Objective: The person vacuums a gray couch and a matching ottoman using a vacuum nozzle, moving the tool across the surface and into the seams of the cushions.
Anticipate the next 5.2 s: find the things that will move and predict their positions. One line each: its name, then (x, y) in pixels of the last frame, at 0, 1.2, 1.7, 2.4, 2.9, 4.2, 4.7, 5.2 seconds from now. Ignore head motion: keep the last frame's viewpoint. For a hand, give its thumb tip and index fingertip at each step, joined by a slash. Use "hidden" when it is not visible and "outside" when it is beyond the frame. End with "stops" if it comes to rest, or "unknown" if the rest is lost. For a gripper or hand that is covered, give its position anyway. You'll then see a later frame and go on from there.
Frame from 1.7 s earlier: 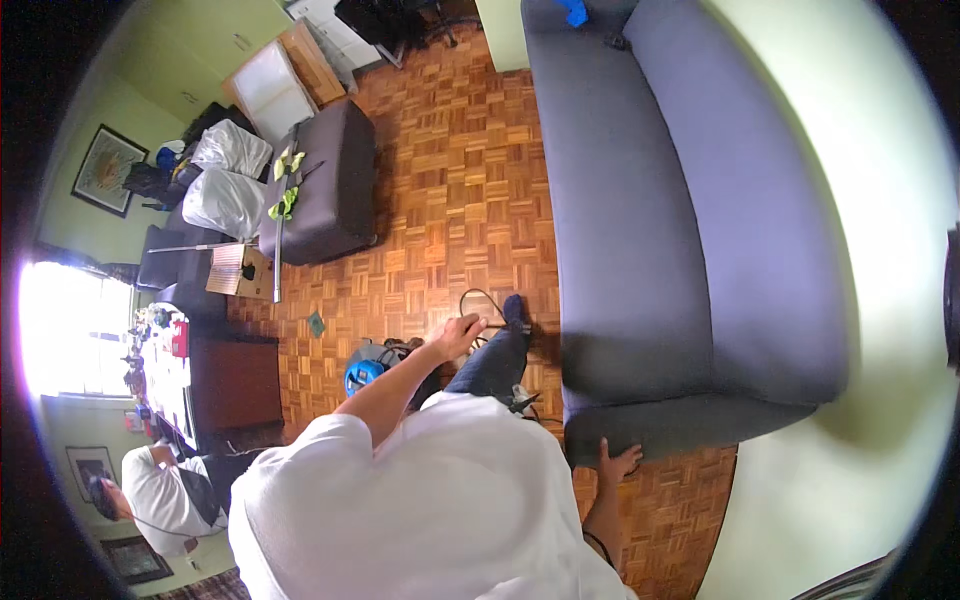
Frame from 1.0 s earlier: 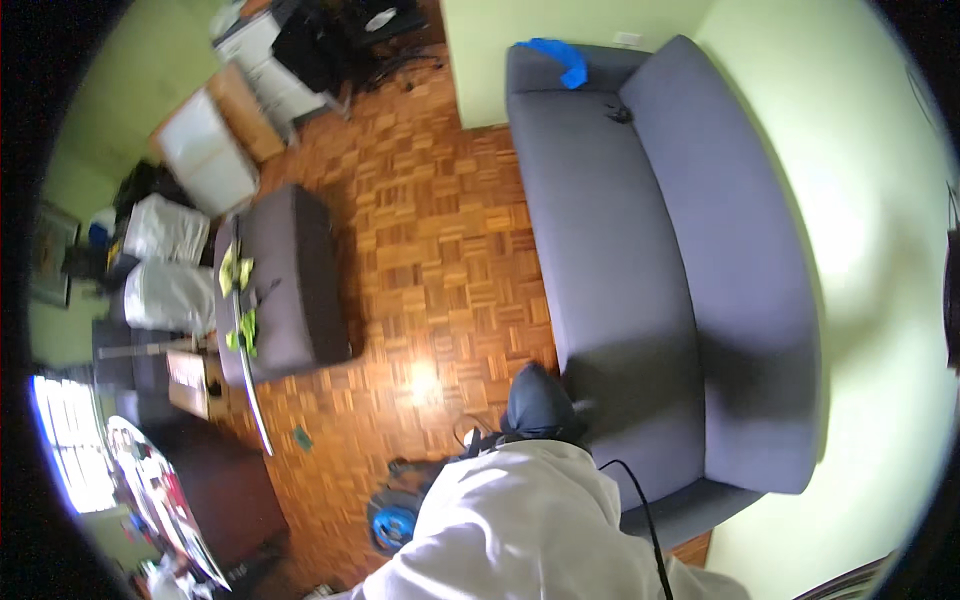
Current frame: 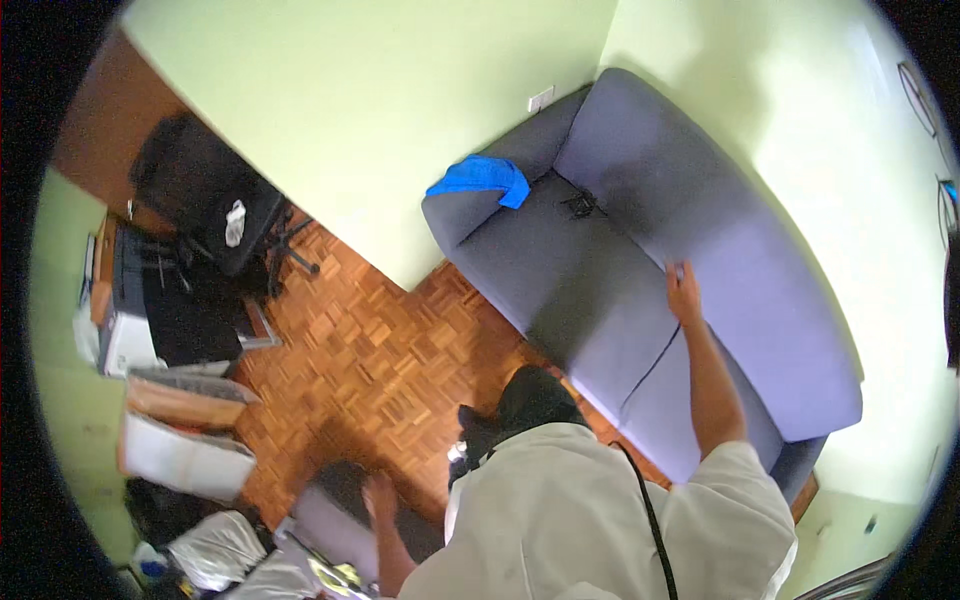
black vacuum hose with brush nozzle: hidden hidden hidden (641, 587) (641, 587) (641, 587) (646, 578) (658, 568)
black power cord with plug: (657, 357) (558, 162) (535, 138) (614, 344) stops
left hand: (389, 475)/(380, 473) (331, 117)/(298, 86) (356, 123)/(321, 89) (479, 288)/(507, 270) (495, 347)/(523, 332) (661, 597)/(666, 591) (638, 592)/(656, 586) (655, 580)/(662, 573)
right hand: (670, 266)/(676, 265) (560, 104)/(558, 114) (556, 100)/(568, 102) (393, 450)/(399, 445) (377, 480)/(376, 474) outside outside (595, 585)/(593, 581)

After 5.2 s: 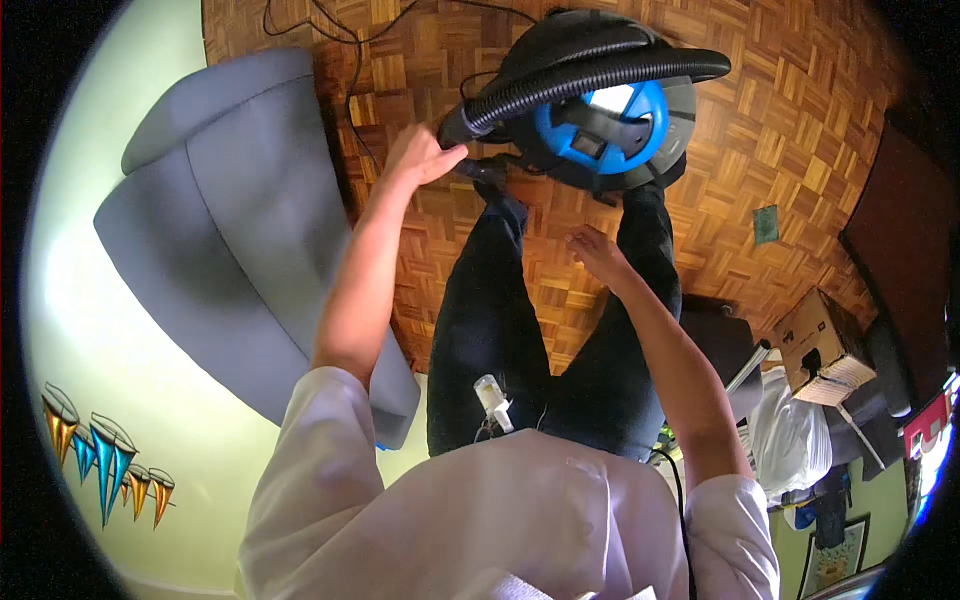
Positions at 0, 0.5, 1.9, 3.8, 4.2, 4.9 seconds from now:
black vacuum hose with brush nozzle: (456, 132) (484, 239) (838, 499) (755, 448) (717, 396) hidden
left hand: (460, 151)/(442, 141) (486, 187)/(477, 185) (564, 157)/(520, 121) (709, 43)/(671, 25) (780, 94)/(768, 44) (396, 524)/(431, 534)
right hand: (566, 244)/(567, 237) (522, 247)/(516, 230) (772, 545)/(770, 540) (722, 495)/(725, 494) (698, 457)/(719, 430) (489, 579)/(513, 573)

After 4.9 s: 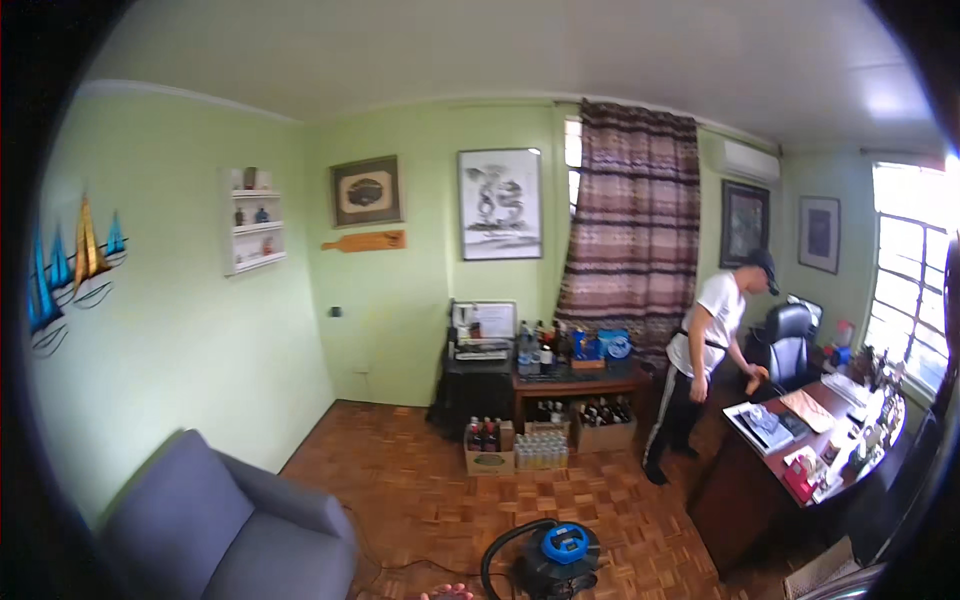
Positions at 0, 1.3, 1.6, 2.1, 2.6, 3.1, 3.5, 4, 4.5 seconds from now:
black vacuum hose with brush nozzle: hidden (296, 567) (279, 588) outside hidden hidden hidden hidden hidden
left hand: (439, 594)/(462, 590) outside unknown
right hand: (496, 576)/(504, 557) (312, 578)/(324, 580) (291, 599)/outside outside unknown

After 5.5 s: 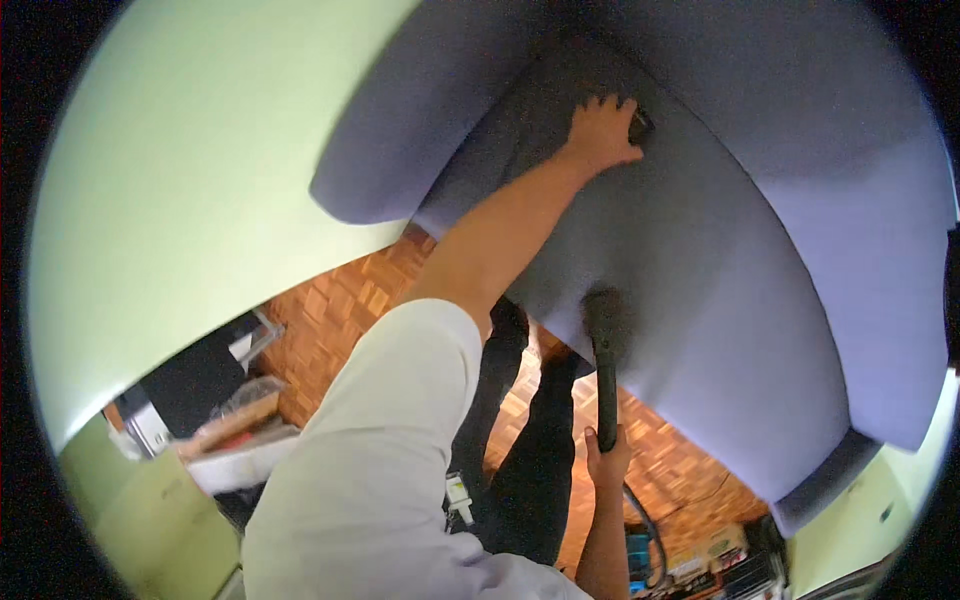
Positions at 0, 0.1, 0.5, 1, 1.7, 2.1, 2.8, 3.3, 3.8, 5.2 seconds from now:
black vacuum hose with brush nozzle: (605, 367) (613, 364) (620, 333) (617, 303) (582, 333) (523, 267) (451, 290) (554, 177) (544, 168) (502, 365)
black power cord with plug: (510, 157) (510, 157) (510, 157) (510, 157) (510, 157) (456, 232) (415, 214) (427, 199) hidden (600, 54)
small black device: (638, 126) (614, 144) (330, 202) (427, 263) (425, 231) (412, 235) hidden hidden hidden hidden
left hand: (634, 154)/(626, 108) (617, 172)/(602, 125) (343, 227)/(304, 194) (432, 275)/(406, 255) (437, 239)/(420, 226) (473, 242)/(460, 234) (433, 220)/(428, 225) (445, 220)/(431, 209) (570, 111)/(554, 83) (513, 344)/(545, 317)
right hand: (586, 428)/(604, 439) (599, 427)/(618, 435) (611, 398)/(629, 397) (606, 376)/(616, 374) (559, 406)/(578, 409) (520, 333)/(547, 327) (450, 328)/(479, 330) (530, 223)/(559, 237) (528, 219)/(556, 219) (460, 423)/(489, 421)

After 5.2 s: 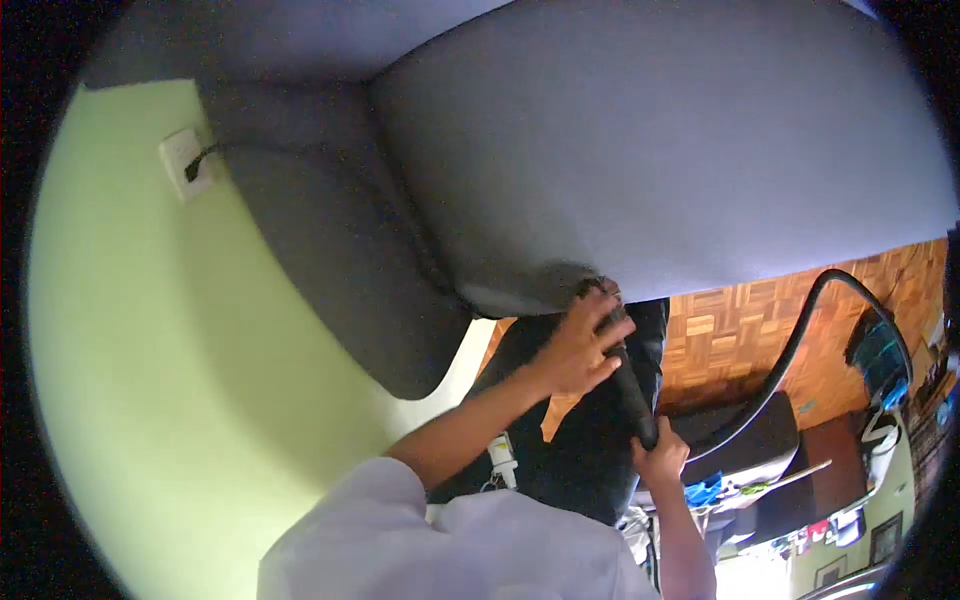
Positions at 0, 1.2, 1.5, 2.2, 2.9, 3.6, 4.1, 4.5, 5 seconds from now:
black vacuum hose with brush nozzle: (626, 372) (621, 188) (661, 128) (744, 167) (760, 286) (563, 109) (434, 88) (626, 9) (791, 84)
left hand: (615, 356)/(619, 310) (619, 123)/(628, 107) (633, 49)/(632, 62) (753, 85)/(741, 77) (775, 274)/(776, 225) (481, 67)/(475, 58) (378, 85)/(373, 93) outside/(498, 17) (774, 38)/outside
right hand: (632, 435)/(656, 414) (619, 254)/(650, 240) (657, 195)/(686, 197) (733, 231)/(750, 218) (751, 351)/(762, 345) (627, 154)/(632, 127) (473, 86)/(467, 57) (706, 25)/outside (823, 159)/(822, 140)

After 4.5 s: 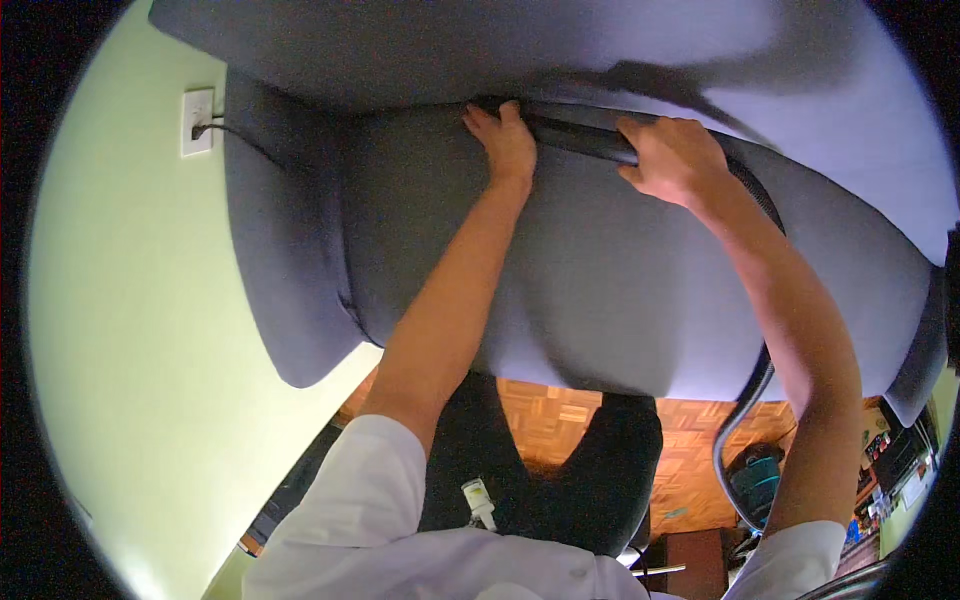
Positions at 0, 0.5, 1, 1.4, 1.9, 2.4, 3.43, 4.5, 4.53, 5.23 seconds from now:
black vacuum hose with brush nozzle: (567, 135) (706, 233) (703, 258) (650, 427) (734, 224) (721, 323) (754, 336) (683, 175) (651, 157) (801, 199)
left hand: (506, 102)/(469, 104) (708, 188)/(674, 137) (720, 221)/(709, 163) (649, 444)/(677, 408) (743, 197)/(757, 172) (739, 284)/(755, 280) (768, 302)/(784, 297) (646, 163)/(648, 124) (613, 149)/(610, 107) (754, 168)/(773, 125)
right hand: (625, 170)/(626, 131) (708, 306)/(721, 288) (671, 334)/(691, 323) (623, 469)/(635, 469) (723, 291)/(732, 288) (684, 383)/(702, 377) (729, 387)/(744, 381) (713, 246)/(727, 227) (689, 224)/(704, 204) (835, 264)/(853, 247)

